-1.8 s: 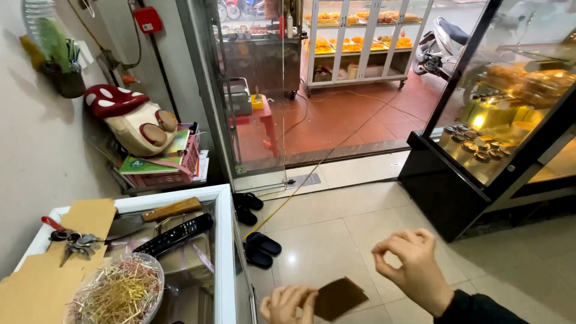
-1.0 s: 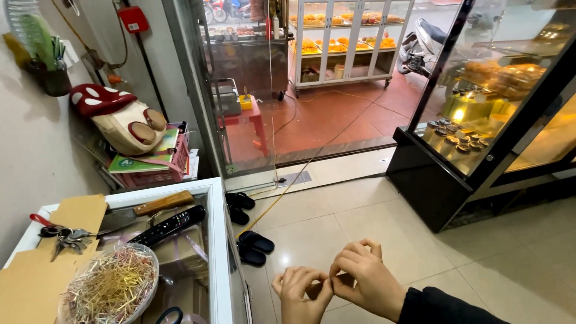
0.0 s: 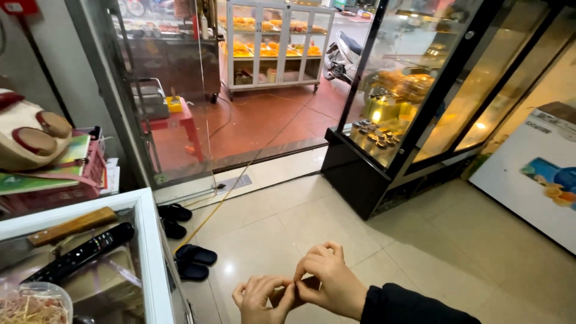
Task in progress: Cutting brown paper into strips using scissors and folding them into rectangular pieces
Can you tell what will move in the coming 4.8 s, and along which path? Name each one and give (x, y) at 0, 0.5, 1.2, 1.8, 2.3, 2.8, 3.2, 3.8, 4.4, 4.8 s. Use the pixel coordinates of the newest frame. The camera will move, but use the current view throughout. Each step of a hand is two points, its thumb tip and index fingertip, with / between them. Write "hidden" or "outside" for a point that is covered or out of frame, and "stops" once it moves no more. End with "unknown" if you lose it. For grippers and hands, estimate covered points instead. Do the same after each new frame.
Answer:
folded brown paper rectangle: (297, 292) (298, 302) (302, 298) (295, 286) (289, 288) (279, 286) (229, 254) (172, 289) outside outside
left hand: (293, 285)/(291, 286) (282, 290)/(283, 289) (279, 290)/(280, 289) (269, 287)/(272, 289) (264, 286)/(267, 287) (253, 284)/(255, 284) (217, 278)/(218, 275) outside outside outside
right hand: (296, 284)/(301, 284) (302, 285)/(303, 288) (298, 280)/(299, 283) (316, 260)/(318, 265) (318, 273)/(318, 259) (279, 268)/(280, 271) (221, 245)/(228, 241) (185, 251)/(184, 249) (129, 319)/outside outside

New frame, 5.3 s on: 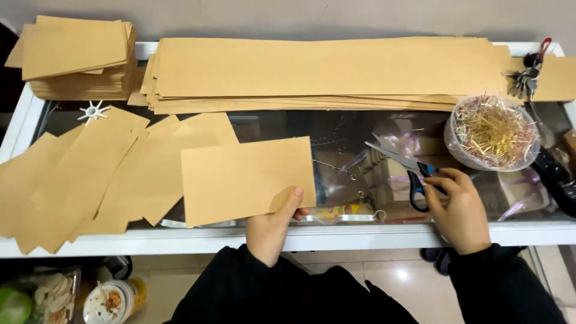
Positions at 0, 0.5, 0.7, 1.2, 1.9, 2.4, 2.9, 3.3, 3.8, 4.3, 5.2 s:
folded brown paper rectangle: (248, 180) (232, 147) (232, 139) (220, 141) (230, 146) (237, 151) (241, 152) (245, 149) (243, 146) (251, 148) (267, 152)
black and blue scissors: (414, 168) (408, 174) (372, 181) (309, 174) (312, 175) (319, 182) (325, 188) (326, 188) (326, 182) (327, 178) (332, 177)
left hand: (297, 190)/(303, 200) (281, 159)/(287, 157) (280, 145)/(299, 139) (270, 142)/(297, 138) (274, 143)/(290, 137) (280, 149)/(295, 141) (284, 151)/(297, 142) (286, 149)/(300, 141) (284, 144)/(295, 134) (293, 151)/(314, 145) (308, 160)/(329, 156)
right hand: (427, 188)/(427, 180) (411, 198)/(417, 194) (374, 199)/(380, 179) (310, 226)/(312, 177) (311, 229)/(313, 182) (316, 234)/(320, 188) (322, 236)/(326, 192) (323, 233)/(326, 190) (324, 226)/(327, 186) (323, 221)/(326, 182) (327, 220)/(334, 183)

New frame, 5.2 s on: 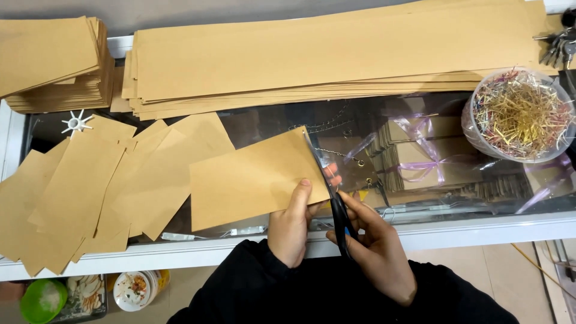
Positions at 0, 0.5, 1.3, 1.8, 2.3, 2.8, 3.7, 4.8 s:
folded brown paper rectangle: (258, 178) (263, 183) (358, 136) (459, 99) (246, 137) (171, 178) (162, 163) (209, 136)
black and blue scissors: (335, 196) (339, 200) (420, 184) (504, 165) (422, 181) (443, 153) stops
left hand: (306, 178)/(330, 168) (311, 182)/(341, 172) (409, 157)/(432, 155) (505, 134)/(481, 146) (289, 137)/(282, 128) (215, 183)/(244, 178) (177, 173)/(162, 154) (126, 86)/(123, 84)
right hand: (332, 237)/(338, 194) (337, 238)/(343, 198) (406, 214)/(423, 182) (485, 184)/(499, 169) (414, 214)/(434, 180) (429, 185)/(450, 161) (418, 184)/(442, 168) (431, 183)/(447, 172)

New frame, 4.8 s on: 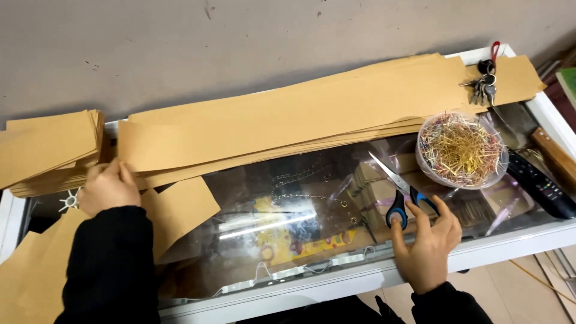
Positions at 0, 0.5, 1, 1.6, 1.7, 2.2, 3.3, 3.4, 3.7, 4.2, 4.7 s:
long brown paper strip: (292, 119) (243, 166) (166, 239) (219, 244) (219, 243) (219, 243) (219, 244) (219, 243) (219, 243) (219, 243) (230, 233)
right hand: (397, 218)/(408, 206) (389, 225)/(396, 209) (312, 262)/(309, 234) (313, 269)/(328, 211) (312, 269)/(328, 211) (313, 278)/(326, 212) (312, 270)/(327, 210) (312, 269)/(327, 210) (313, 268)/(326, 210) (316, 275)/(316, 247) (335, 257)/(331, 256)

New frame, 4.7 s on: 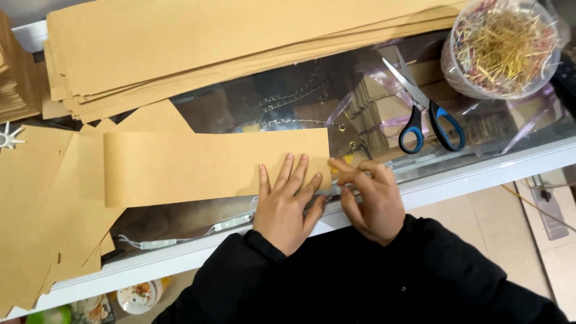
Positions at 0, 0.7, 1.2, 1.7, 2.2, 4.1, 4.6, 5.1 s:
long brown paper strip: (217, 167) (228, 166) (225, 166) (224, 161) (224, 163) hidden hidden outside
left hand: (325, 199)/(321, 175) (230, 181)/(202, 144) (190, 172)/(144, 138) (179, 156)/(131, 132) (131, 160)/(104, 148) unknown

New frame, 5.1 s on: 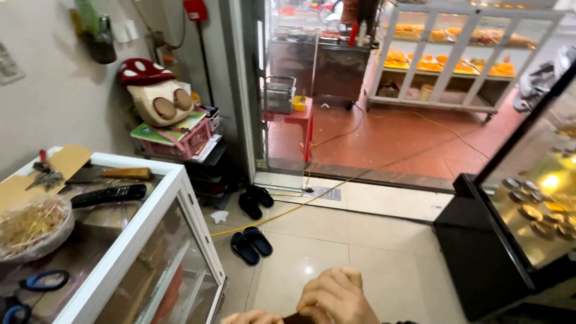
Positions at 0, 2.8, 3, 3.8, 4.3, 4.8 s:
long brown paper strip: (297, 319) outside outside hidden hidden hidden
right hand: (300, 306)/(304, 310) outside outside unknown

